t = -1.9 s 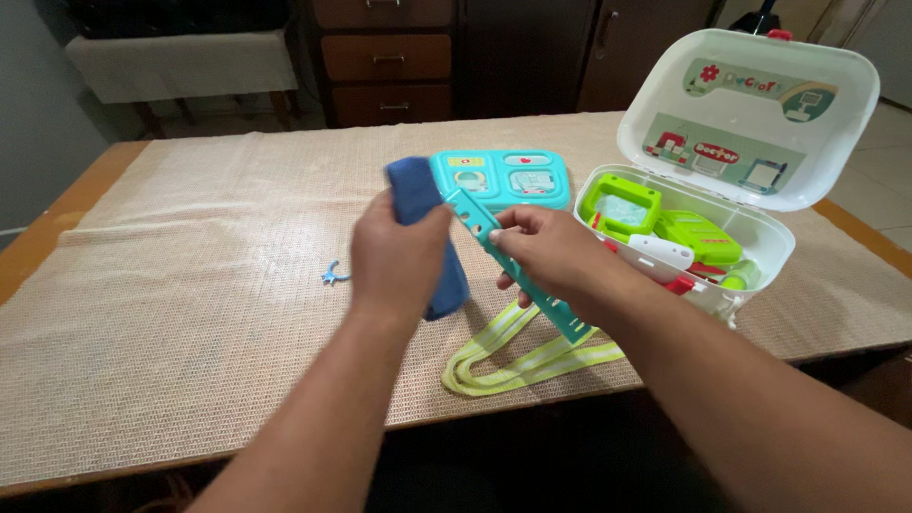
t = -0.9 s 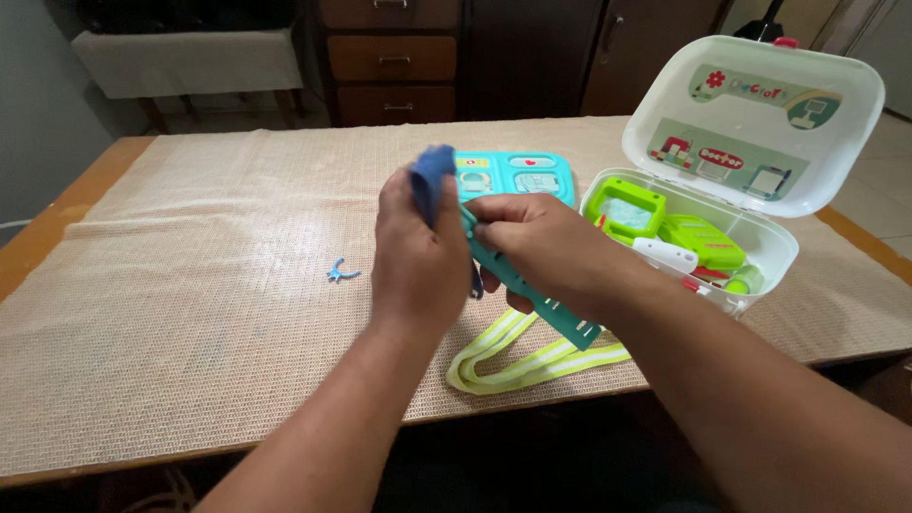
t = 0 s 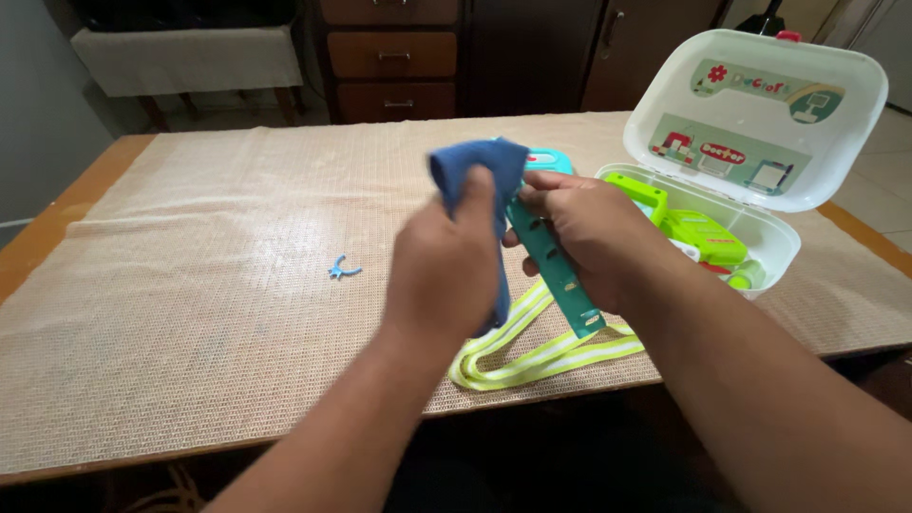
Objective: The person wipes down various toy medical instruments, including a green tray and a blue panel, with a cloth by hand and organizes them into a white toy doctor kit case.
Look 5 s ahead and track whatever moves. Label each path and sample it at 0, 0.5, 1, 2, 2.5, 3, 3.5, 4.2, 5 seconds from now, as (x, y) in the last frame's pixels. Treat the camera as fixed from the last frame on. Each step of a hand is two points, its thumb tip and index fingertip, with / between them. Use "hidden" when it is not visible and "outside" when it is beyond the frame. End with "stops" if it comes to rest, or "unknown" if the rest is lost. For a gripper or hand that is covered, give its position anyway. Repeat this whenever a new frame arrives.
blue cloth: (482, 185) (499, 140) (522, 127) (498, 221) (525, 224) (529, 184) (537, 198) (556, 210) (510, 240)
long teal plastic hook rack: (549, 259) (557, 268) (548, 324) (563, 184) (559, 214) (556, 233) (559, 226) (557, 135) (566, 195)
left hand: (477, 184)/(493, 233) (527, 193)/(499, 116) (507, 148)/(483, 135) (478, 158)/(510, 224) (538, 212)/(539, 250) (550, 211)/(532, 188) (559, 215)/(539, 203) (574, 250)/(550, 210) (532, 230)/(517, 248)
right hand: (522, 188)/(498, 193) (515, 170)/(486, 167) (524, 174)/(501, 177) (578, 137)/(560, 134) (568, 159)/(551, 152) (548, 137)/(544, 171) (566, 137)/(549, 152) (579, 140)/(550, 160) (592, 135)/(567, 148)

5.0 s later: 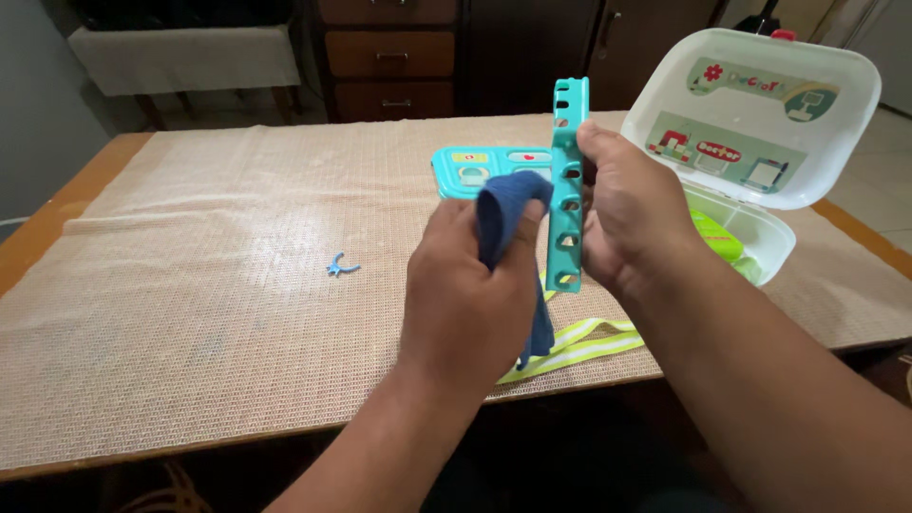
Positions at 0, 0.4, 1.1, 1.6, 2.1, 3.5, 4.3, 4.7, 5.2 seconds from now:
blue cloth: (513, 231) (514, 291) (467, 175) (472, 171) (446, 180) (509, 257) (462, 155) (461, 169) (448, 218)
long teal plastic hook rack: (567, 185) (572, 206) (534, 272) (533, 277) (534, 254) (533, 177) (507, 302) (513, 275) (496, 228)
left hand: (535, 220)/(520, 239) (490, 229)/(502, 259) (485, 168)/(478, 172) (491, 190)/(463, 161) (465, 181)/(467, 213) (532, 250)/(515, 220) (488, 155)/(496, 182) (492, 167)/(491, 173) (435, 159)/(472, 203)
right hand: (594, 124)/(569, 138) (587, 148)/(567, 159) (514, 204)/(493, 215) (506, 200)/(482, 209) (519, 199)/(500, 205) (556, 150)/(532, 157) (489, 174)/(465, 171) (492, 183)/(471, 174) (499, 178)/(498, 168)

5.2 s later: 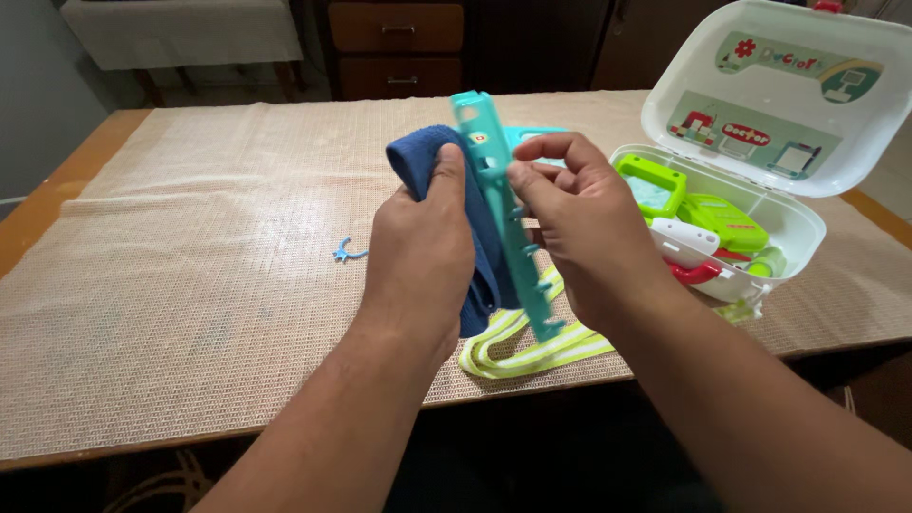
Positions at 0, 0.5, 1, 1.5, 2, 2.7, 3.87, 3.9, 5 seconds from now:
blue cloth: (459, 207) (447, 159) (439, 180) (431, 195) (432, 189) (454, 186) (529, 166) (536, 168) (459, 212)
long teal plastic hook rack: (509, 218) (490, 227) (489, 229) (464, 226) (467, 224) (493, 214) (552, 100) (556, 97) (519, 227)
left hand: (446, 143)/(485, 191) (458, 116)/(489, 161) (475, 156)/(485, 194) (442, 144)/(458, 174) (447, 147)/(460, 183) (477, 137)/(483, 179) (542, 179)/(544, 158) (550, 193)/(551, 161) (425, 121)/(453, 143)
right hand: (514, 164)/(512, 153) (499, 182)/(499, 176) (503, 157)/(495, 174) (599, 114)/(584, 114) (624, 83)/(611, 71) (567, 99)/(542, 78) (578, 109)/(548, 96) (583, 107)/(555, 94) (506, 235)/(503, 216)

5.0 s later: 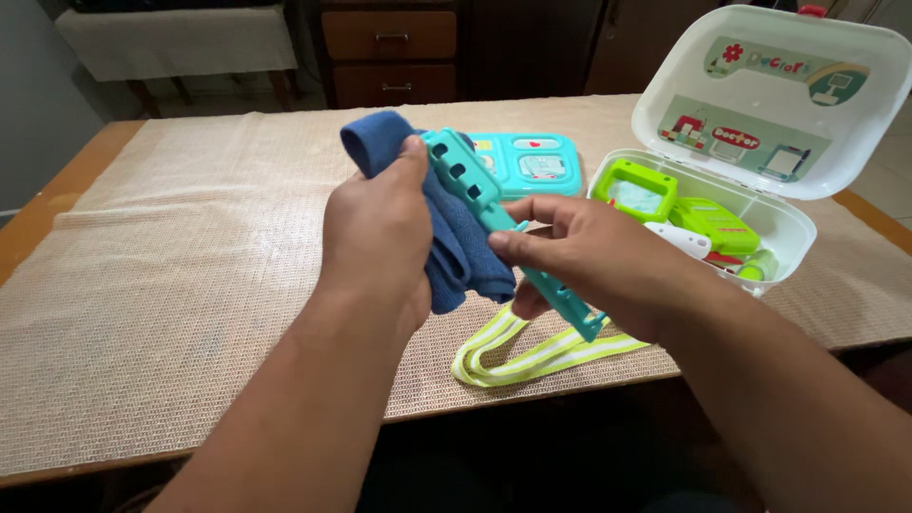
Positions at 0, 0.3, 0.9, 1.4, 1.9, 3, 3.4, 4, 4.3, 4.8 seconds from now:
blue cloth: (445, 221) (418, 134) (460, 182) (467, 191) (446, 181) (446, 293) stops
long teal plastic hook rack: (507, 234) (521, 215) (526, 225) (529, 223) (531, 220) (719, 181) (718, 173) (701, 187) (696, 184) (700, 178)
left hand: (409, 131)/(438, 151) (436, 150)/(434, 187) (514, 218)/(494, 159) (524, 251)/(503, 178) (458, 195)/(437, 173) (583, 230)/(565, 208) (583, 243)/(566, 230) stops
right hand: (493, 242)/(492, 223) (512, 239)/(515, 214) (500, 249)/(496, 244) (518, 235)/(510, 253) (524, 243)/(523, 245) (731, 211)/(738, 190) (734, 190)/(734, 178) (720, 196)/(707, 193) (710, 209)/(711, 194) (720, 210)/(712, 193)

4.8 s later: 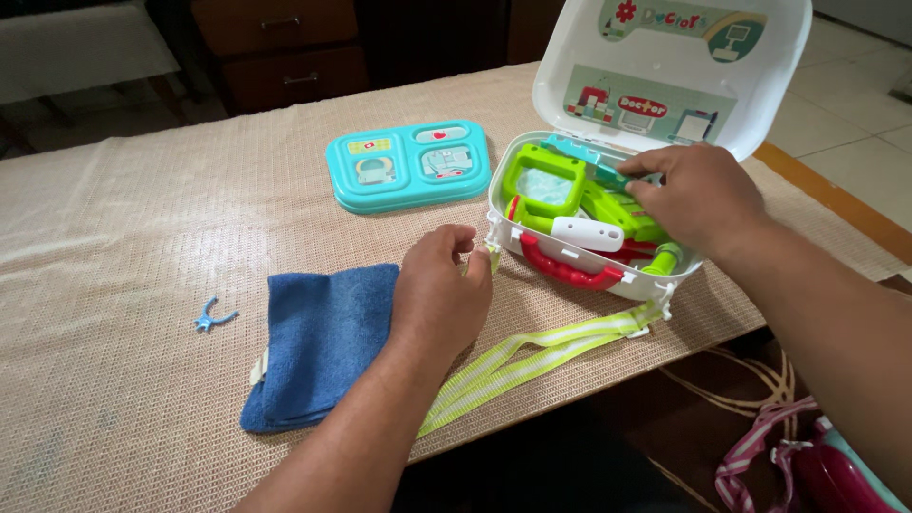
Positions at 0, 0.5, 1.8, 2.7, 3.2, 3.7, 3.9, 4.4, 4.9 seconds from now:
long teal plastic hook rack: (601, 165) (600, 172) (619, 173) (619, 199) stops
small blue plastic clip: (212, 318) (212, 318) (212, 318) (212, 318) (212, 318) (210, 314) (219, 310) (256, 264) (514, 222)
left hand: (483, 252)/(470, 236) (484, 252)/(470, 237) (482, 248)/(471, 234) (486, 251)/(480, 221) (309, 255)/(301, 237) (198, 330)/(178, 317) (206, 322)/(186, 325) (240, 283)/(235, 281) (509, 243)/(500, 239)
right hand: (632, 192)/(623, 174) (633, 193)/(626, 176) (653, 186)/(627, 171) (623, 164)/(616, 148) (428, 238)/(419, 220) (350, 316)/(353, 298) (350, 322)/(352, 304) (372, 298)/(371, 279) (524, 250)/(518, 240)

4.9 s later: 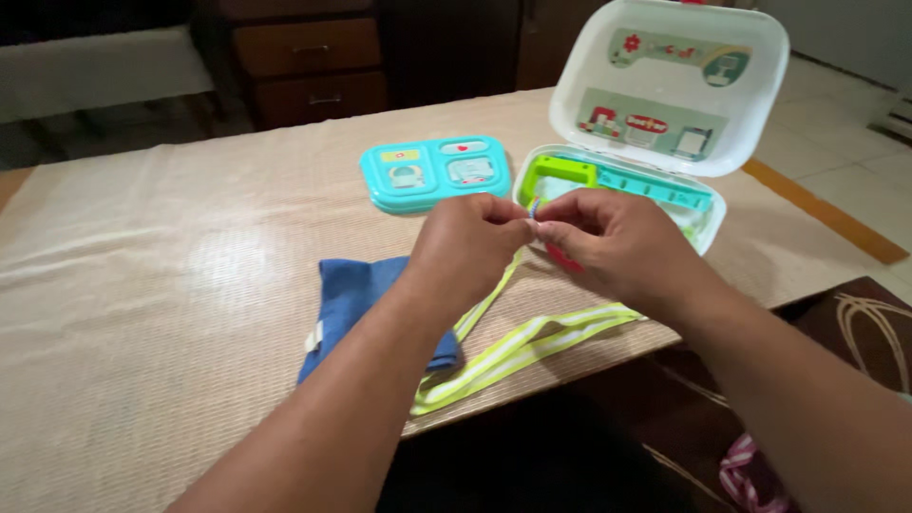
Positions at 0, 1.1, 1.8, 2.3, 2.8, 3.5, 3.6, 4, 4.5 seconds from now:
blue cloth: (363, 306) (363, 306) (363, 306) (363, 306) (363, 306) (293, 330) (238, 322) (331, 220) (322, 236)
teal panel with stickers: (436, 171) (436, 171) (429, 166) (393, 155) (424, 171) (427, 211) (413, 229) (397, 282) (390, 285)
left hand: (531, 228)/(522, 227) (419, 188)/(406, 182) (390, 181)/(361, 200) (339, 168)/(337, 195) (319, 254)/(310, 294) (260, 281)/(282, 297) (208, 268)/(222, 283) (364, 235)/(336, 206) (356, 237)/(307, 210)
right hand: (545, 232)/(538, 227) (520, 179)/(523, 172) (448, 158)/(468, 152) (442, 131)/(443, 144) (505, 155)/(499, 141) (513, 213)/(529, 186) (498, 227)/(514, 200) (427, 274)/(444, 241) (432, 284)/(454, 217)

